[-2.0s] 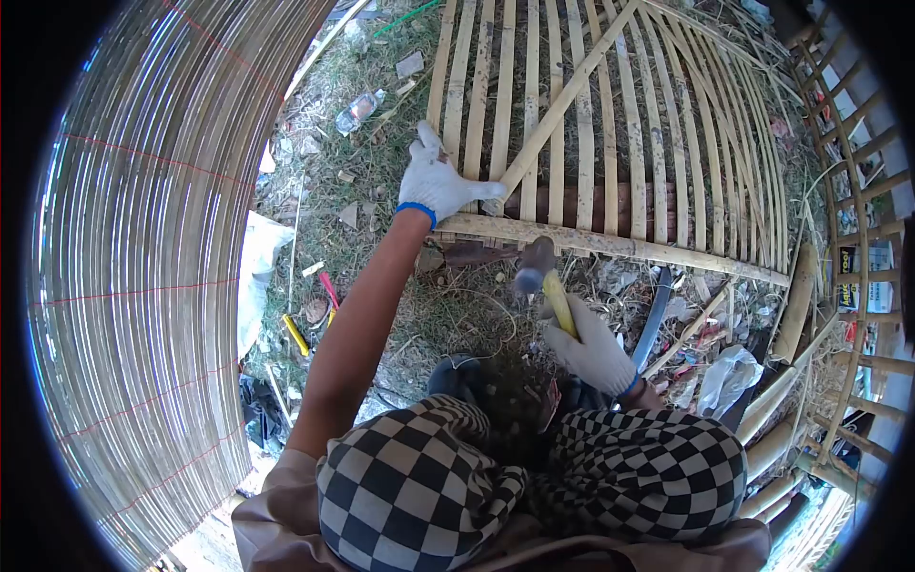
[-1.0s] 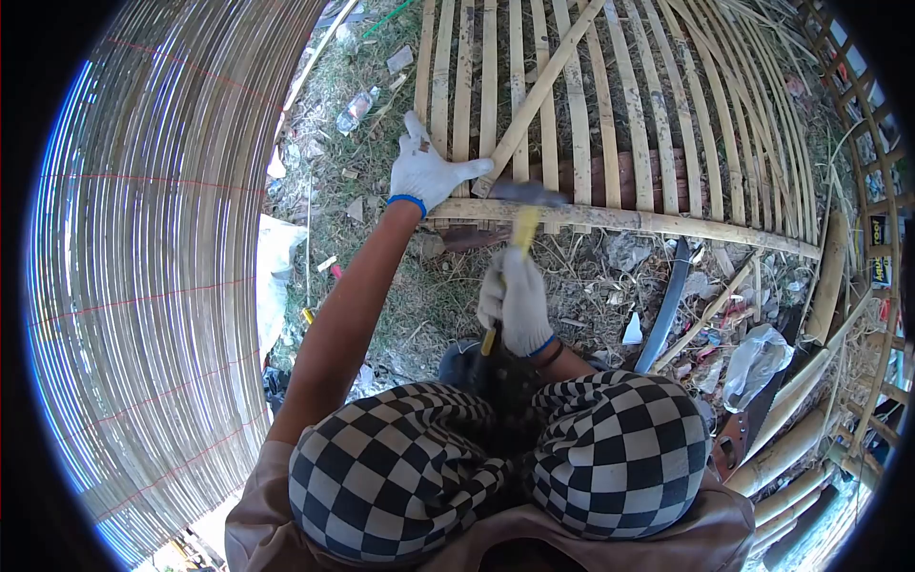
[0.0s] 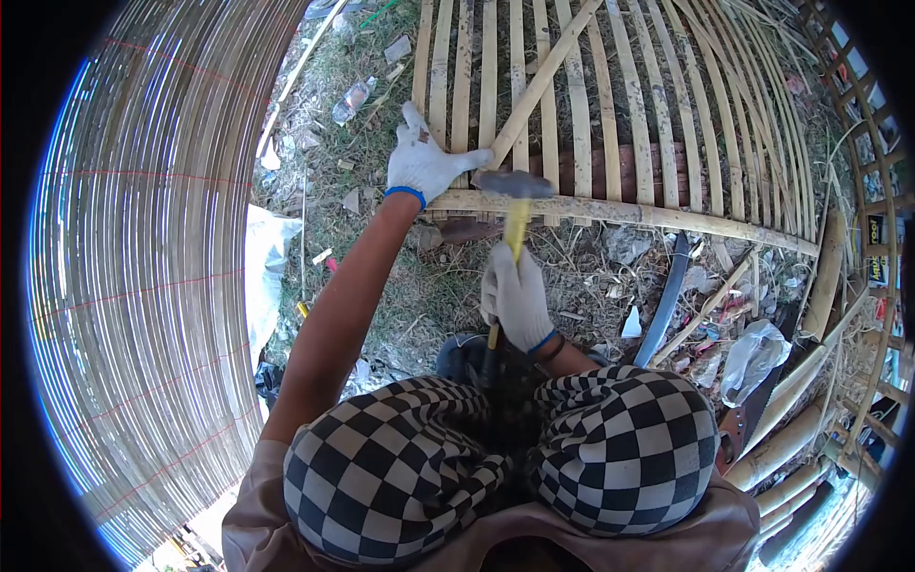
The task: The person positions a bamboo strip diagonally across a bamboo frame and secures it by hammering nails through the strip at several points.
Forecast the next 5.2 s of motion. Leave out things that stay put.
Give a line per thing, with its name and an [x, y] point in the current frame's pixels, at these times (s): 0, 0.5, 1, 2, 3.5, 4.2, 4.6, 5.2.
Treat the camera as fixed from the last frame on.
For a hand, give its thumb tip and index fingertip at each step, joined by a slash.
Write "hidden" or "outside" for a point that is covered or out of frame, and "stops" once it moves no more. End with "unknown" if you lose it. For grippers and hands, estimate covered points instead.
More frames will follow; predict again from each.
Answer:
hammer with yellow handle: [515, 229] [502, 204] [492, 204] [529, 305] [534, 312] [543, 331] stops
left hand: [488, 159]/[404, 106] [445, 135]/[403, 108] [444, 133]/[404, 108] [471, 230]/[473, 172] [501, 175]/[480, 168] [484, 190]/[458, 184] stops
right hand: [498, 244]/[494, 264] [514, 227]/[533, 218] [512, 233]/[533, 223] [535, 324]/[539, 329] [525, 334]/[540, 329] [622, 301]/[636, 291] [748, 306]/[766, 303] [749, 341]/[748, 346]

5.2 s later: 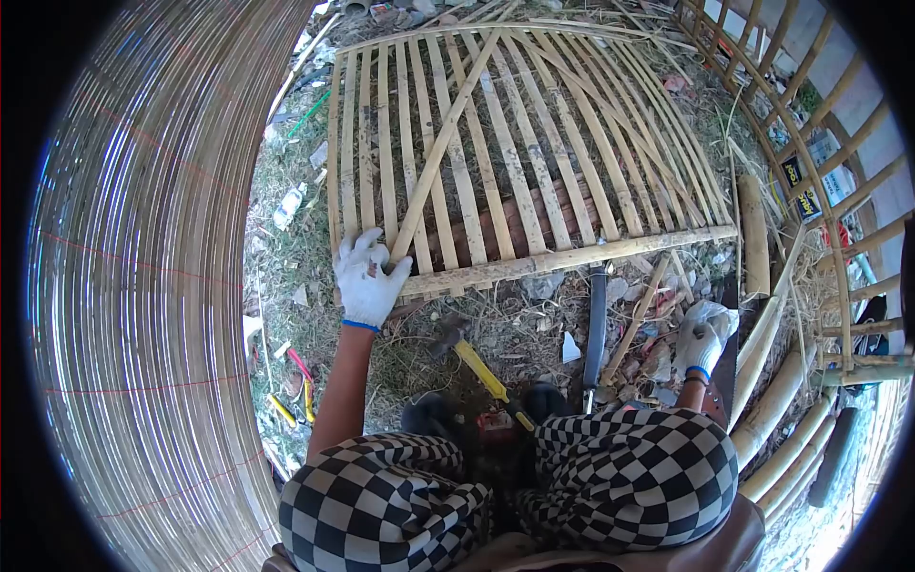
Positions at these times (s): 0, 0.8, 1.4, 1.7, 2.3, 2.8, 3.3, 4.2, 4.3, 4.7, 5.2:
hammer with yellow handle: [479, 368] [479, 368] [479, 368] [479, 368] [479, 368] [479, 368] [476, 368] [441, 270] [437, 271] [429, 263] [423, 272]
left hand: [405, 264]/[384, 265] [406, 264]/[383, 270] [405, 264]/[383, 270] [397, 257]/[380, 261] [506, 322]/[506, 292] [412, 281]/[411, 276] [388, 260]/[385, 257] stops
right hand: [691, 325]/[693, 330] [690, 331]/[693, 324] [717, 329]/[715, 334] [744, 308]/[741, 318] [526, 290]/[517, 307] [477, 356]/[485, 350] [489, 406]/[494, 387] [468, 319]/[463, 270] [463, 320]/[456, 272] [456, 315]/[447, 266] [457, 313]/[447, 266]

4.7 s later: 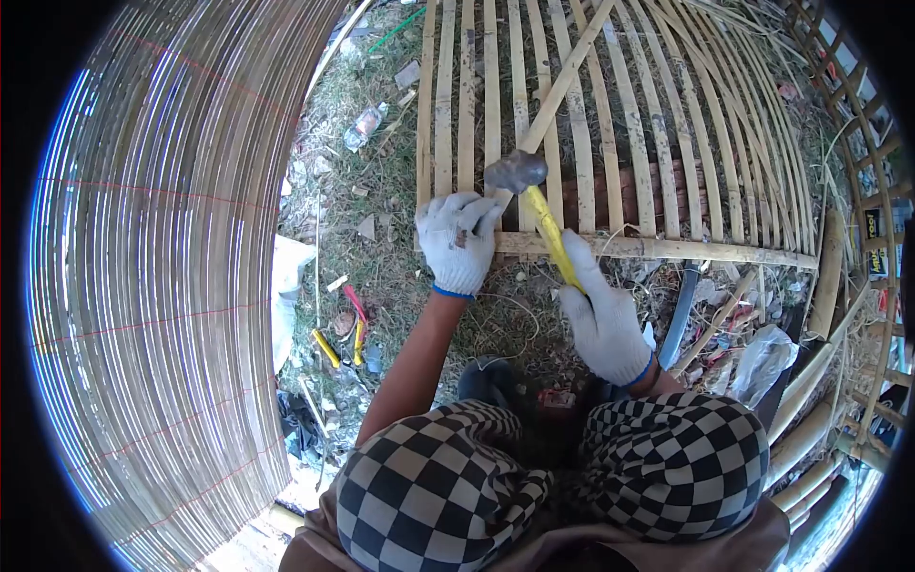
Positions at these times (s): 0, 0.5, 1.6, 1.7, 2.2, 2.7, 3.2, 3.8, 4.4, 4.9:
hammer with yellow handle: [546, 227] [537, 235] [556, 220] [555, 221] [550, 224] [519, 216] [517, 234] [553, 215] [542, 237] [572, 228]
left hand: [495, 210]/[488, 206] [493, 208]/[490, 205] [503, 213]/[484, 197] [494, 204]/[484, 192] [499, 210]/[490, 204] [498, 211]/[488, 207] [500, 214]/[492, 213] [502, 242]/[449, 169] [501, 260]/[447, 172] [495, 251]/[453, 176]
right hand: [565, 294]/[565, 236] [563, 289]/[563, 234] [574, 294]/[574, 244] [574, 295]/[574, 244] [574, 292]/[575, 240] [573, 282]/[564, 223] [570, 278]/[564, 224] [594, 286]/[586, 228] [578, 284]/[575, 236] [603, 291]/[596, 236]

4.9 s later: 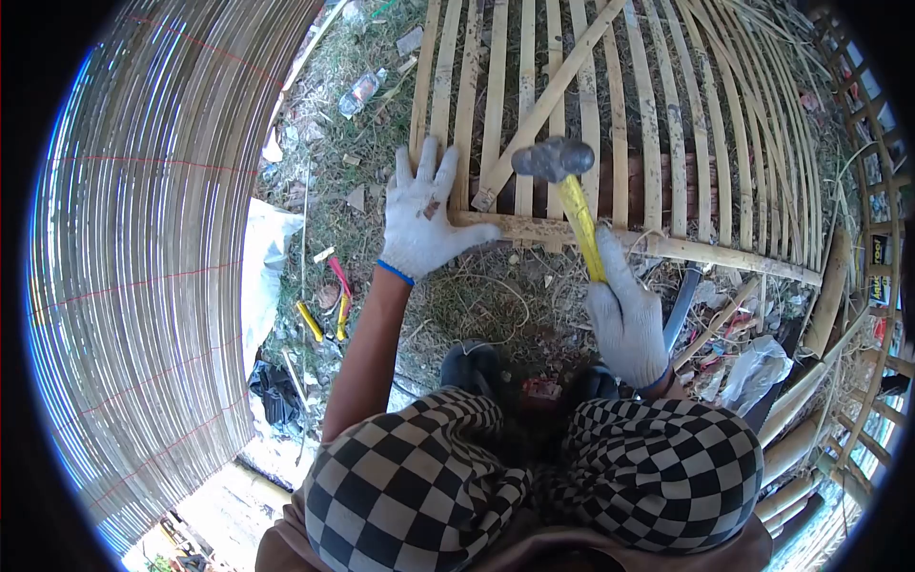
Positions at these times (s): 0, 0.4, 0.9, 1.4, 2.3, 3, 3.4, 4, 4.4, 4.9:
hammer with yellow handle: [578, 214] [580, 226] [582, 238] [540, 343] [533, 339] [535, 339] [534, 337] [546, 344] stops
left hand: [488, 231]/[449, 147] [495, 209]/[493, 194] [458, 128]/[451, 134] [432, 320]/[428, 311] [517, 173]/[503, 143] [521, 166]/[518, 123] [510, 198]/[483, 177] [502, 193]/[486, 179] stops
right hand: [603, 286]/[600, 225] [595, 291]/[599, 240] [594, 298]/[601, 252] [554, 375]/[561, 357] [544, 367]/[559, 357] [544, 368]/[558, 358] [543, 368]/[557, 358] [778, 246]/[794, 237] [787, 219]/[797, 229] [789, 227]/[796, 233]

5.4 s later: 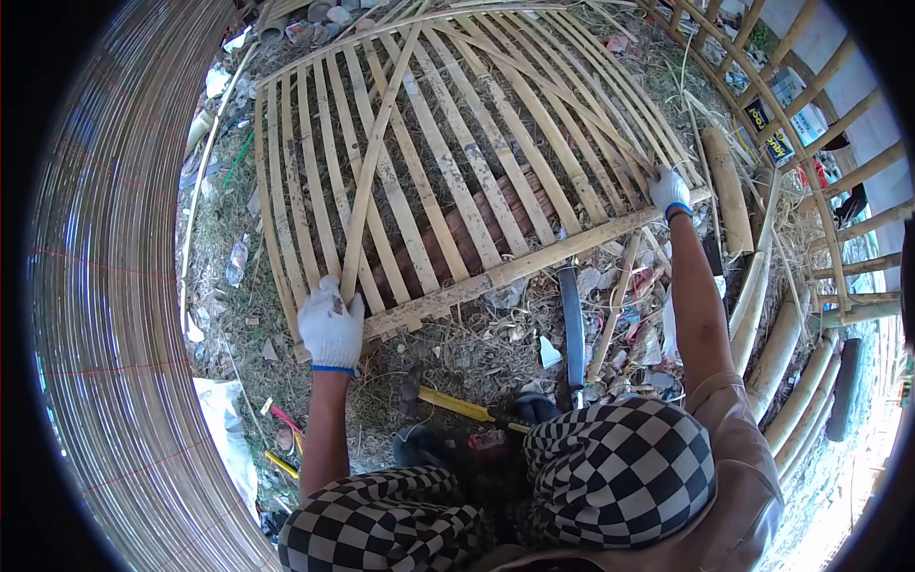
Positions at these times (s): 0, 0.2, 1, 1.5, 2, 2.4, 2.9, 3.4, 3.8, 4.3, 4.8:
slatted bamboo frame with diagonal braces: [455, 147] [445, 144] [425, 152] [425, 152] [407, 154] [406, 151] [332, 164] [336, 161] [333, 144] [332, 142] [344, 144]
left hand: [356, 300]/[336, 283] [321, 295]/[303, 284] [225, 305]/[209, 314] [224, 286]/[237, 279] [230, 275]/[239, 268] [199, 288]/[204, 281] [195, 326]/[200, 318] [228, 322]/[244, 314] [216, 291]/[226, 285] [221, 288]/[231, 280] [222, 340]/[232, 331]
right hand: [645, 176]/[654, 169] [645, 182]/[652, 175] [584, 263]/[586, 230] [615, 221]/[637, 210] [609, 212]/[621, 212] [648, 189]/[651, 184] [533, 171]/[550, 143] [527, 220]/[525, 197] [501, 212]/[505, 199] [504, 199]/[505, 194] [629, 265]/[636, 251]

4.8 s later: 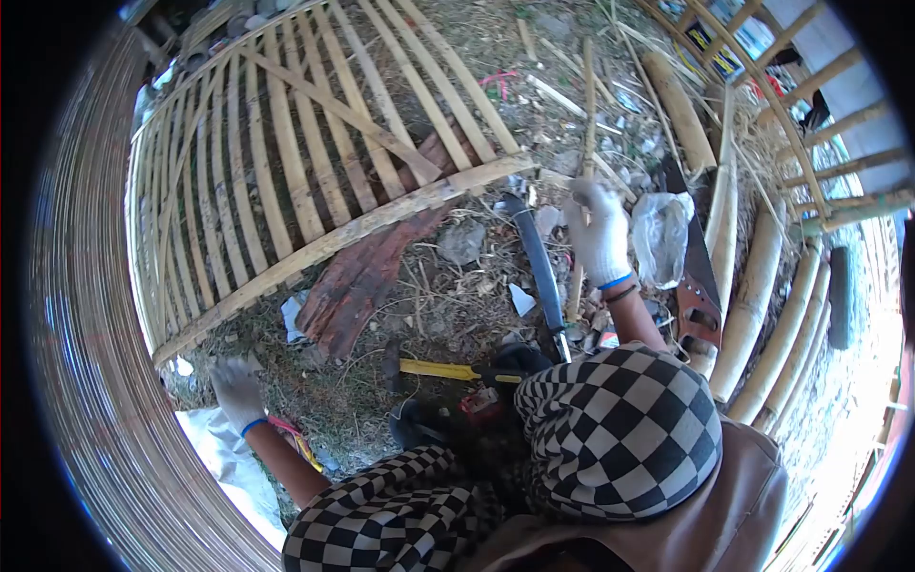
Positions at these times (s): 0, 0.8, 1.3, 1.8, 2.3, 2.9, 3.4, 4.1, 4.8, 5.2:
hammer with yellow handle: [437, 370] [437, 370] [437, 370] [437, 370] [438, 368] [531, 288] [495, 158] [454, 164] [456, 151] [484, 174]
left hand: [209, 370]/[215, 358] [213, 355]/[221, 347] [401, 285]/[393, 268] [463, 303]/[465, 292] [416, 155]/[414, 150] [423, 157]/[421, 148] [426, 159]/[402, 115] [425, 161]/[398, 113] [425, 162]/[407, 123] [424, 162]/[423, 157]
right hand: [574, 203]/[579, 187] [665, 205]/[668, 207] [635, 228]/[630, 220] [475, 321]/[478, 294] [479, 383]/[474, 364] [560, 329]/[548, 278] [526, 222]/[521, 157] [478, 212]/[472, 161] [484, 209]/[479, 158] [505, 225]/[502, 181]

